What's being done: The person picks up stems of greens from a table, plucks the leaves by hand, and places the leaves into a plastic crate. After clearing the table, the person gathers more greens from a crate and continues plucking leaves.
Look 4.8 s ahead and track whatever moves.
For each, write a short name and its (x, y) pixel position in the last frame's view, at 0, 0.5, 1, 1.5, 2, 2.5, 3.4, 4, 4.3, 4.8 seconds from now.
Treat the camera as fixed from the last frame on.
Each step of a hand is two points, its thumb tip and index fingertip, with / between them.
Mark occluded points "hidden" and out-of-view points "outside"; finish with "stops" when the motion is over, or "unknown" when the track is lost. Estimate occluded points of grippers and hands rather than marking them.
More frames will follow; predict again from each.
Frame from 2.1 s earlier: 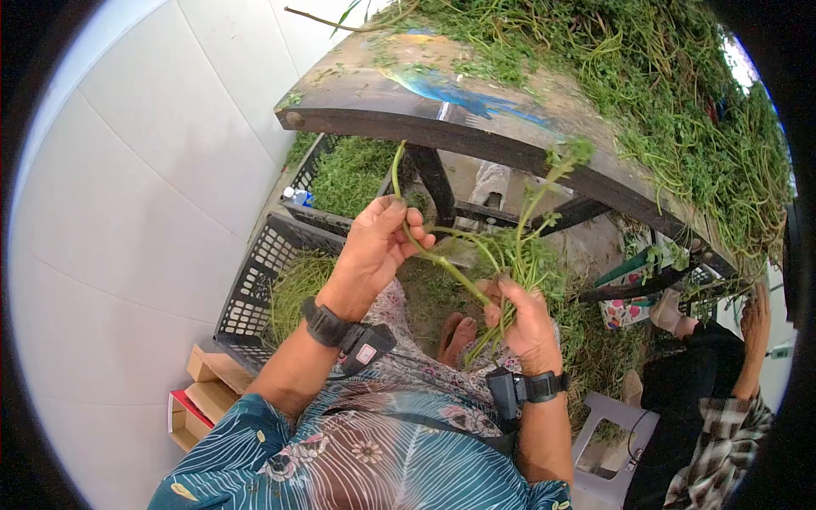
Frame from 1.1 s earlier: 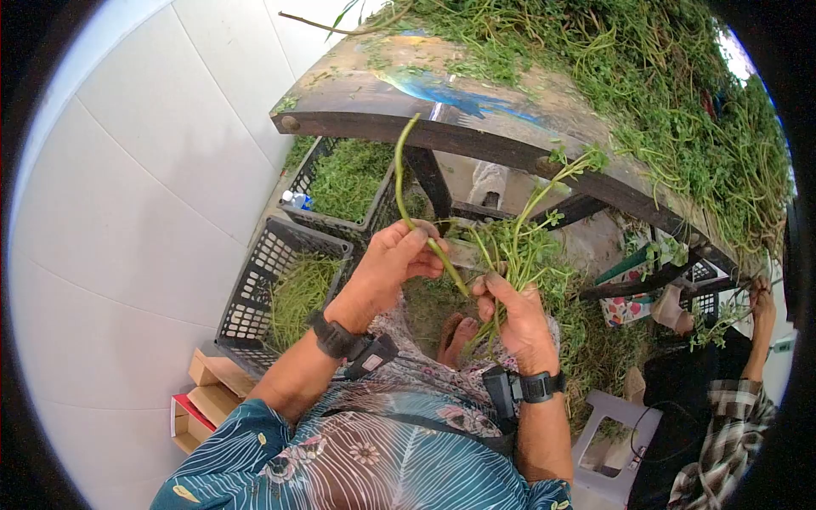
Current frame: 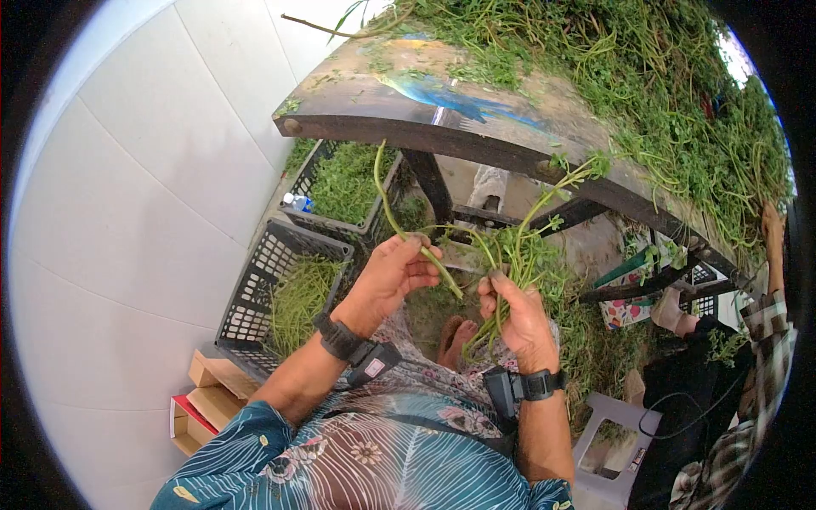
bunch of leafy green stems: (523, 261) (521, 264) (519, 262) (521, 261) (507, 264) (530, 281) (500, 274) (485, 271) (465, 267) (461, 269)
thick bare green stem: (399, 231) (396, 226) (384, 213) (341, 234) hidden hidden hidden hidden hidden hidden
left hand: (415, 236)/(426, 239) (412, 234)/(420, 241) (405, 220)/(421, 224) (329, 223)/(341, 226) (434, 268)/(450, 265) (439, 257)/(447, 258) (482, 308)/(485, 310) (476, 288)/(486, 283) (461, 270)/(475, 268) (469, 295)/(479, 281)
right hand: (495, 273)/(491, 274) (502, 273)/(496, 275) (505, 271)/(498, 272) (508, 275)/(502, 274) (479, 284)/(474, 276) (521, 268)/(493, 265) (499, 276)/(484, 271) (499, 277)/(493, 275) (494, 279)/(490, 272) (491, 277)/(486, 279)

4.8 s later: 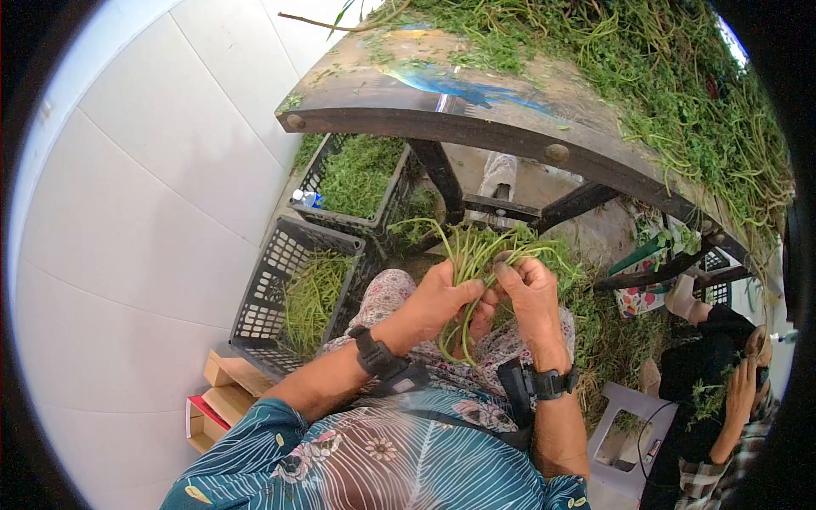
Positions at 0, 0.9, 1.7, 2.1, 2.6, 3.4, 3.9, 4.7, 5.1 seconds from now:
bunch of leafy green stems: (472, 259) (482, 257) (498, 284) (499, 281) (511, 281) (501, 264) (477, 251) (471, 250) (462, 247)
left hand: (481, 285)/(491, 271) (484, 288)/(491, 278) (490, 308)/(499, 314) (486, 332)/(491, 345) (488, 318)/(495, 305) (492, 314)/(499, 319) (482, 289)/(495, 278) (481, 270)/(497, 263) (481, 272)/(487, 275)
right hand: (503, 266)/(498, 268) (488, 279)/(478, 284) (499, 275)/(484, 280) (491, 288)/(476, 288) (513, 270)/(494, 266) (485, 278)/(475, 274) (506, 264)/(498, 252) (474, 293)/(471, 287) (522, 273)/(515, 265)

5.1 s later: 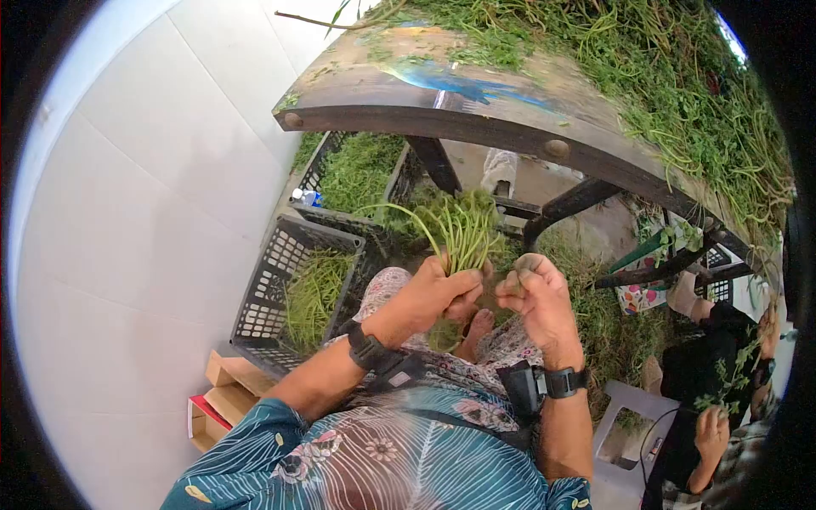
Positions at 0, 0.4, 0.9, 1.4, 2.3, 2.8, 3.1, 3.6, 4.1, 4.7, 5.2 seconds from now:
left hand: (480, 270)/(487, 273) (481, 270)/(485, 270) (471, 267)/(469, 266) (467, 269)/(465, 274) (471, 275)/(474, 271) (470, 281)/(471, 279) (480, 282)/(479, 280) (468, 267)/(464, 270) (469, 261)/(464, 265) (465, 255)/(456, 263) (467, 266)/(461, 266)
right hand: (523, 271)/(515, 262) (499, 270)/(492, 265) (542, 269)/(537, 258) (494, 285)/(488, 283) (512, 280)/(504, 286) (498, 286)/(490, 290) (516, 276)/(518, 282) (504, 287)/(498, 289) (522, 266)/(515, 266) (609, 258)/(593, 258) (530, 269)/(523, 264)

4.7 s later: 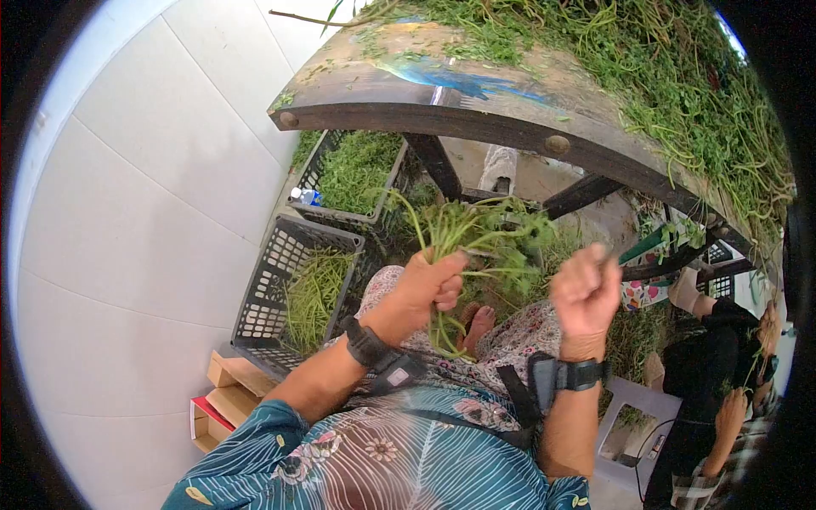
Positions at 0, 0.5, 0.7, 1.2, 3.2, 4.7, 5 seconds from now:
bunch of leafy green stems: (451, 237) (449, 243) (452, 246) (456, 247) (466, 250) (450, 242) (458, 242)
small handful of leafy sprigs: hidden hidden hidden hidden (562, 277) hidden (578, 286)
left hand: (465, 254)/(456, 262) (467, 265)/(461, 265) (469, 270)/(463, 271) (471, 272)/(462, 279) (474, 283)/(472, 282) (465, 269)/(463, 276) (461, 278)/(461, 279)
right hand: (611, 256)/(595, 256) (531, 267)/(523, 263) (505, 292)/(501, 279) (539, 261)/(535, 254) (576, 262)/(570, 262) (534, 288)/(531, 282) (594, 285)/(589, 284)

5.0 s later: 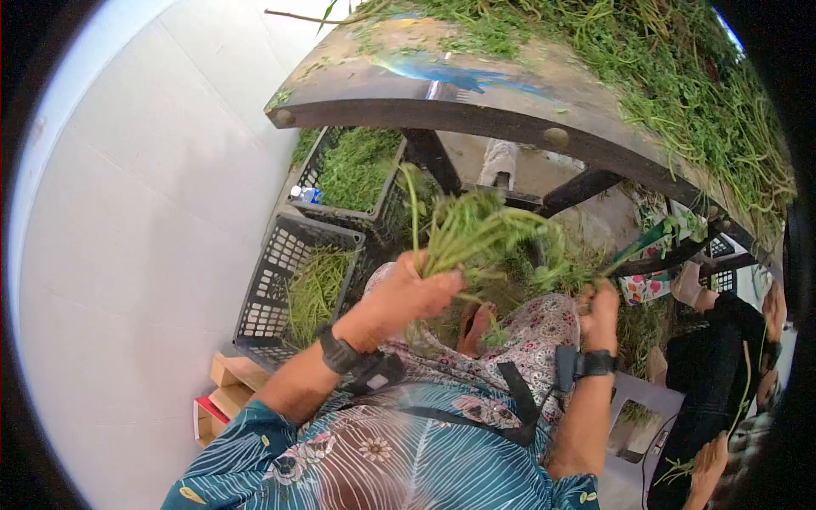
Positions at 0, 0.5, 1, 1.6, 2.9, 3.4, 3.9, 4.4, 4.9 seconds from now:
bunch of leafy green stems: (456, 237) (434, 228) (471, 238) (468, 234) (411, 210) (431, 225) (433, 231) (451, 240) (429, 225)
small handful of leafy sprigs: (580, 280) (537, 296) (499, 298) (551, 302) (525, 330) (551, 312) (542, 296) (532, 280) (536, 287)
left hand: (460, 273)/(460, 274) (448, 240)/(452, 252) (487, 267)/(486, 279) (483, 272)/(485, 271) (422, 234)/(430, 235) (442, 248)/(447, 250) (449, 254)/(440, 263) (465, 264)/(459, 269) (435, 238)/(447, 241)
right hand: (596, 280)/(591, 278) (537, 276)/(524, 272) (506, 273)/(503, 279) (555, 264)/(546, 268) (509, 303)/(502, 284) (554, 267)/(550, 266) (494, 285)/(490, 265) (539, 258)/(528, 252) (465, 311)/(457, 295)

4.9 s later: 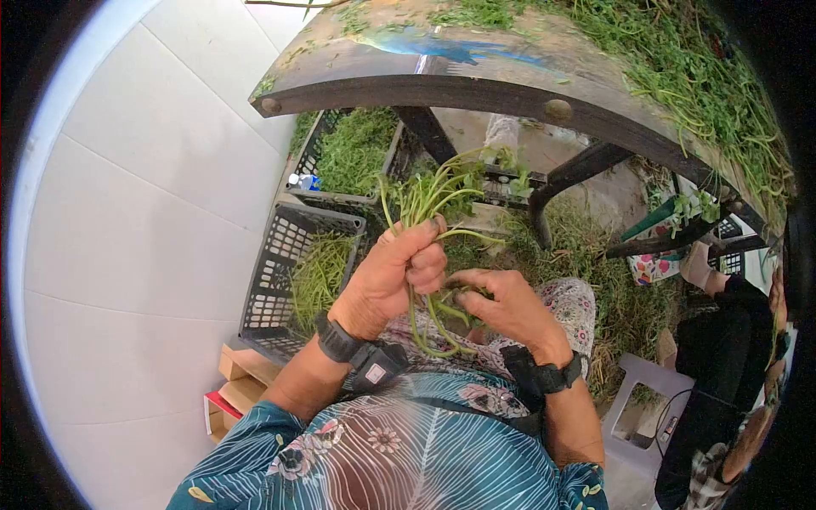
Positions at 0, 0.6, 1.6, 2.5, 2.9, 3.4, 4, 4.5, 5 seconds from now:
bunch of leafy green stems: (423, 208) (450, 226) (458, 239) (451, 234) (456, 240) (464, 247) (466, 247) (464, 232) (463, 234)
small handful of leafy sprigs: (542, 270) (546, 278) (530, 285) (528, 267) (566, 280) (512, 274) (518, 274) (474, 319) (507, 263)
left hand: (430, 222)/(444, 224) (459, 250)/(467, 260) (467, 272)/(472, 263) (462, 267)/(463, 258) (467, 278)/(469, 269) (474, 287)/(478, 271) (471, 283)/(480, 269) (461, 269)/(466, 249) (472, 273)/(482, 260)
right hand: (466, 298)/(458, 280) (558, 249)/(551, 256) (525, 259)/(512, 255) (524, 265)/(525, 251) (567, 247)/(561, 244) (490, 268)/(496, 255) (491, 274)/(502, 253) (452, 320)/(451, 303) (492, 252)/(483, 239)

